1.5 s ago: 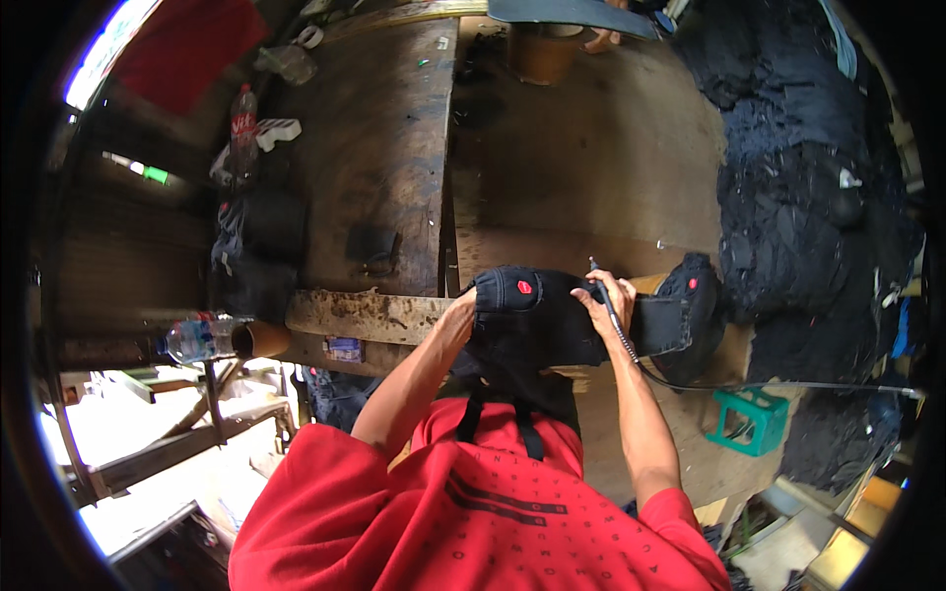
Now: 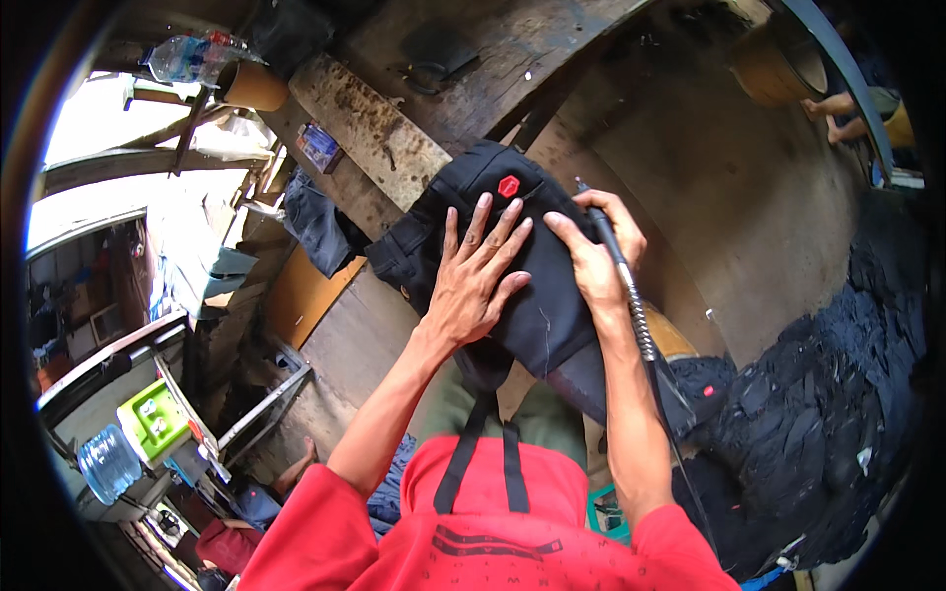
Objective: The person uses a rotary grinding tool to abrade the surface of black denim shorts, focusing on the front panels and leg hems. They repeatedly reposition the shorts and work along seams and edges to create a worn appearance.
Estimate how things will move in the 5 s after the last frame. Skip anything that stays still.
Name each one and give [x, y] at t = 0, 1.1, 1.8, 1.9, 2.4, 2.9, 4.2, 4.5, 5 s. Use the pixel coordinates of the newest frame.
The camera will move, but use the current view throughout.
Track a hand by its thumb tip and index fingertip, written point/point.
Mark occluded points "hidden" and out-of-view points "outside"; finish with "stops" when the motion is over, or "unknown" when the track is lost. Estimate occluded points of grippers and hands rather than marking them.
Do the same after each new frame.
black denim shorts with red patch: [510, 281] [500, 273] [502, 264] [501, 261] [501, 257] [502, 253] stops
rotary grinding tool with flexible shaft: [615, 259] [578, 302] [571, 299] [571, 295] [571, 299] [574, 306] [572, 288] [577, 287] [580, 285]
left hand: [527, 274]/[534, 222] [517, 289]/[532, 225] stops
right hand: [554, 216]/[580, 204] [567, 287]/[574, 252] [566, 281]/[559, 251] [565, 278]/[558, 248] [565, 282]/[557, 252] [570, 294]/[564, 261] [569, 273]/[560, 242] [573, 271]/[567, 238] [575, 272]/[570, 237]

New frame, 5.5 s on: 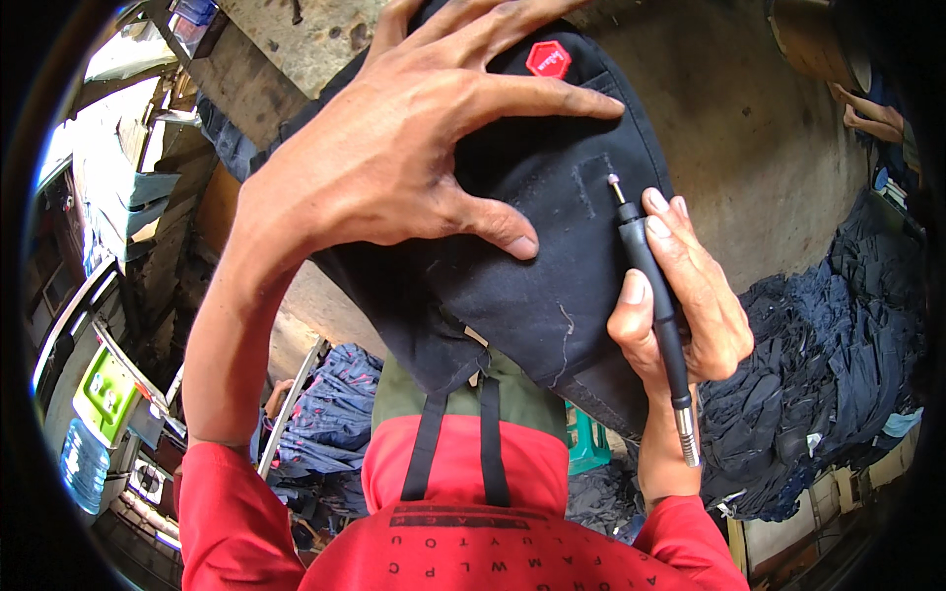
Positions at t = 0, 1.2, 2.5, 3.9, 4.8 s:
rotary grinding tool with flexible shaft: [658, 300] [647, 325] [624, 314] [631, 348] [641, 306]
right hand: [648, 271]/[659, 210] [647, 305]/[651, 252] [610, 286]/[613, 246] [623, 319]/[631, 272] [634, 276]/[643, 221]

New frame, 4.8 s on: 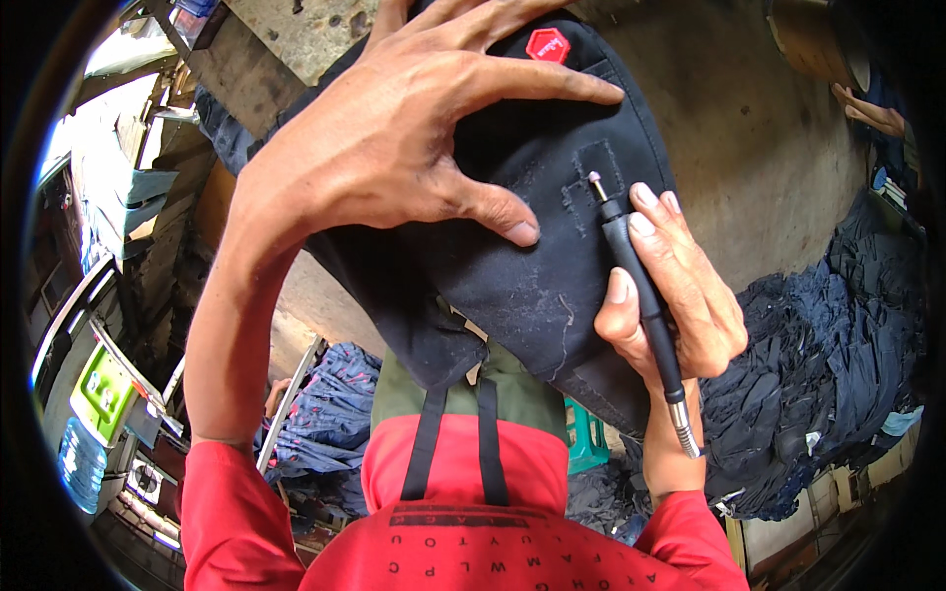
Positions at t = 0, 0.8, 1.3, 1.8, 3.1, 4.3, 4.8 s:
black denim shorts with red patch: hidden hidden hidden hidden [431, 266] [436, 286] [433, 292]
rotary grinding tool with flexible shaft: [643, 295] [647, 314] [648, 329] [636, 334] [718, 305] [544, 388] [552, 394]
right hand: [635, 266]/[644, 209] [637, 286]/[646, 234] [644, 305]/[654, 253] [631, 313]/[638, 262] [725, 249]/[727, 202] [537, 350]/[531, 324] [546, 363]/[546, 336]

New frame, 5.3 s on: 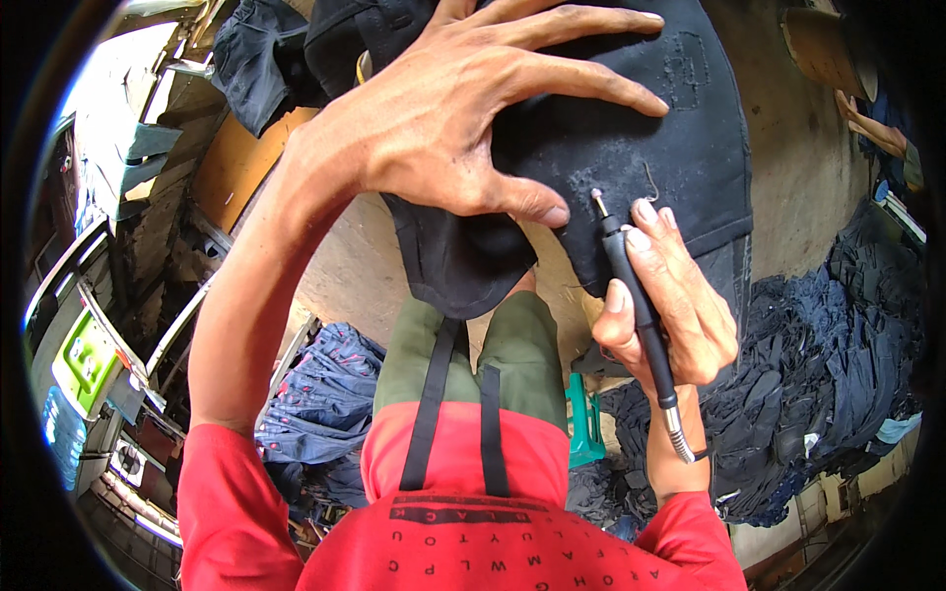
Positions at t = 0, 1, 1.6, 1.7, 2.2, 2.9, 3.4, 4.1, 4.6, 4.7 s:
black denim shorts with red patch: [544, 136] [559, 164] [786, 175] [786, 175] [786, 175] [735, 282] [696, 295] [699, 299] [706, 300] [710, 306]
rotary grinding tool with flexible shaft: [641, 307] [647, 349] [762, 326] [767, 310] [771, 303] [663, 363] [646, 368] [655, 364] [669, 356] [675, 353]
left hand: [563, 224]/[640, 104] [573, 235]/[654, 123] [601, 165]/[601, 91] [634, 330]/[629, 256] [550, 364]/[552, 336] [591, 278]/[577, 267] [583, 279]/[578, 263] stops
right hand: [628, 271]/[633, 228] [636, 315]/[645, 274] [775, 289]/[782, 245] [771, 274]/[773, 240] [793, 260]/[789, 222] [653, 332]/[668, 303] [629, 338]/[637, 313] [641, 334]/[652, 307] [660, 328]/[676, 297] [666, 327]/[683, 295]

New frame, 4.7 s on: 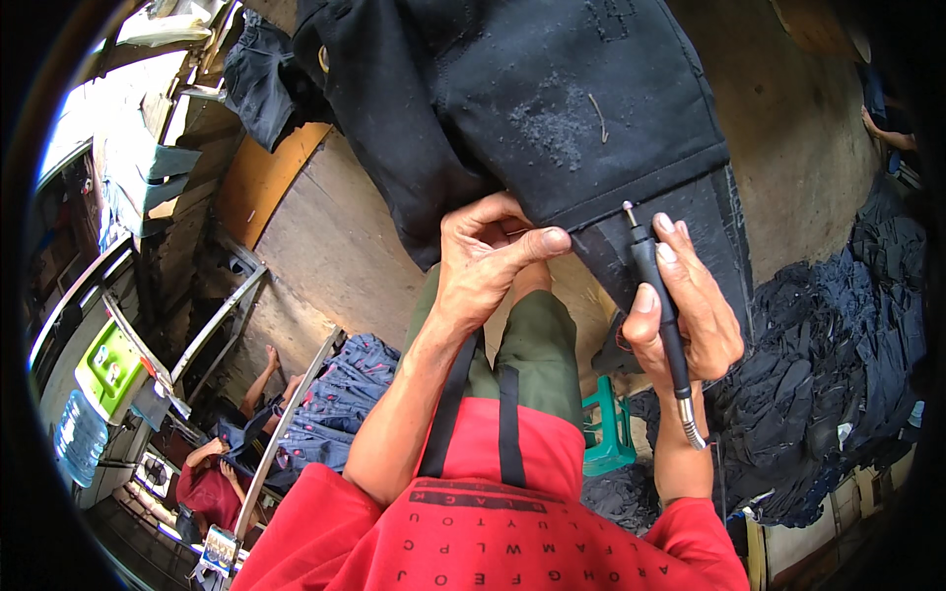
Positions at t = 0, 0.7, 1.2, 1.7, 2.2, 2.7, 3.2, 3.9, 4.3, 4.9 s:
black denim shorts with red patch: [503, 96] [510, 81] [518, 82] [520, 83] [513, 76] [510, 75] [505, 82] stops
rotary grinding tool with flexible shaft: [664, 307] [668, 308] [663, 307] [675, 306] [694, 300] [695, 299] [696, 297] [665, 314] [658, 313] [655, 314]
left hand: [563, 238]/[552, 218] [552, 236]/[535, 216] [547, 233]/[533, 199] stops
right hand: [651, 280]/[662, 240] [657, 281]/[670, 241] [647, 281]/[651, 246] [663, 275]/[671, 241] [682, 269]/[696, 229] unknown

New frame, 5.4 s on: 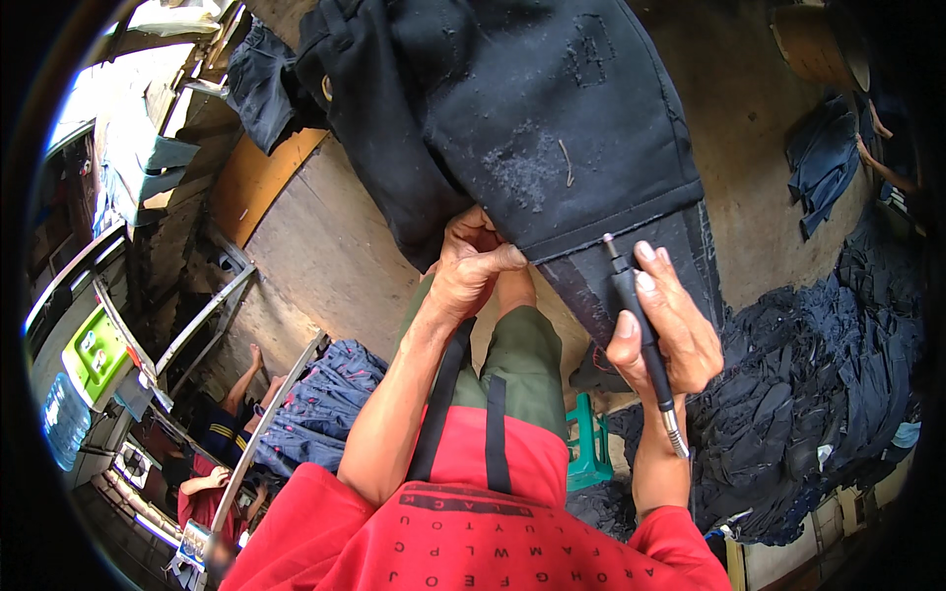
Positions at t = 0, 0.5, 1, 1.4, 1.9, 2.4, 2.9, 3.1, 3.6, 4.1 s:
black denim shorts with red patch: [488, 118] [489, 119] [488, 123] [488, 124] [490, 117] [498, 94] [511, 111] [543, 137] [671, 308] [720, 309]
rotary grinding tool with flexible shaft: [643, 331] [660, 326] [604, 344] [602, 345] [631, 336] [720, 336] [691, 243] [686, 253] [720, 411] [783, 389]
left hand: [528, 256]/[517, 225] [528, 257]/[518, 226] [532, 257]/[523, 226] [530, 255]/[522, 224] [527, 254]/[518, 225] [401, 266]/[400, 227] [451, 30]/[463, 58] outside/[627, 26] [601, 258]/[572, 198] [645, 211]/[608, 180]
right hand: [633, 305]/[644, 270] [652, 302]/[664, 262] [586, 321]/[589, 291] [585, 320]/[589, 292] [619, 308]/[629, 275] [745, 271]/[735, 256] [673, 173]/[703, 172] [689, 179]/[704, 177] [729, 359]/[741, 358] [801, 333]/[819, 334]

